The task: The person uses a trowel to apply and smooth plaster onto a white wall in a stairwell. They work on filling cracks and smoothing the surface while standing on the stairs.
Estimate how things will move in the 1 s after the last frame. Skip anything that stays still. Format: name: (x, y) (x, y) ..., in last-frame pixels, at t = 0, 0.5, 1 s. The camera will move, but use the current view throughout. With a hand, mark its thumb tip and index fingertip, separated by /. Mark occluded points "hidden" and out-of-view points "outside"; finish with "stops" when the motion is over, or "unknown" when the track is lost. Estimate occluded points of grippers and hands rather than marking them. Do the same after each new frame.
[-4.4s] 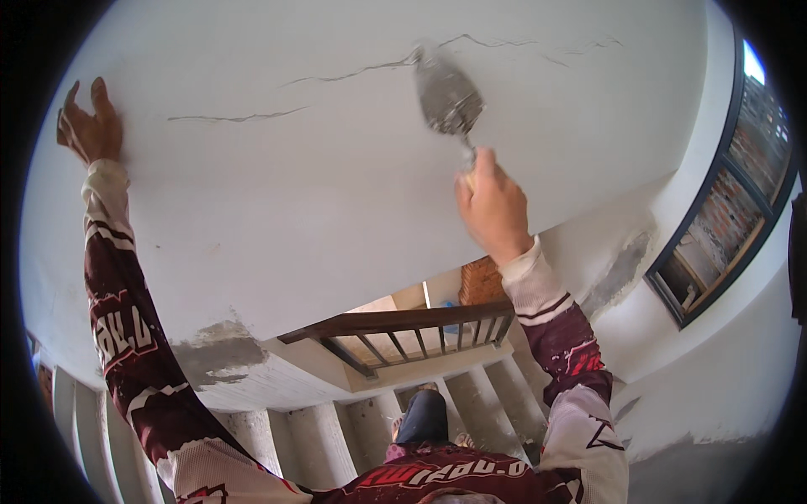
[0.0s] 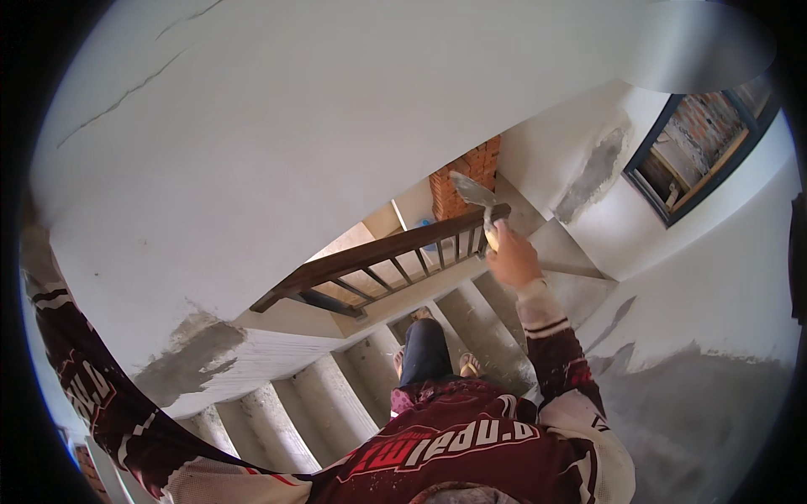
metal trowel with wooden handle: (483, 203) (510, 215) (421, 248)
right hand: (495, 249)/(501, 226) (502, 263)/(510, 240) (420, 273)/(412, 269)

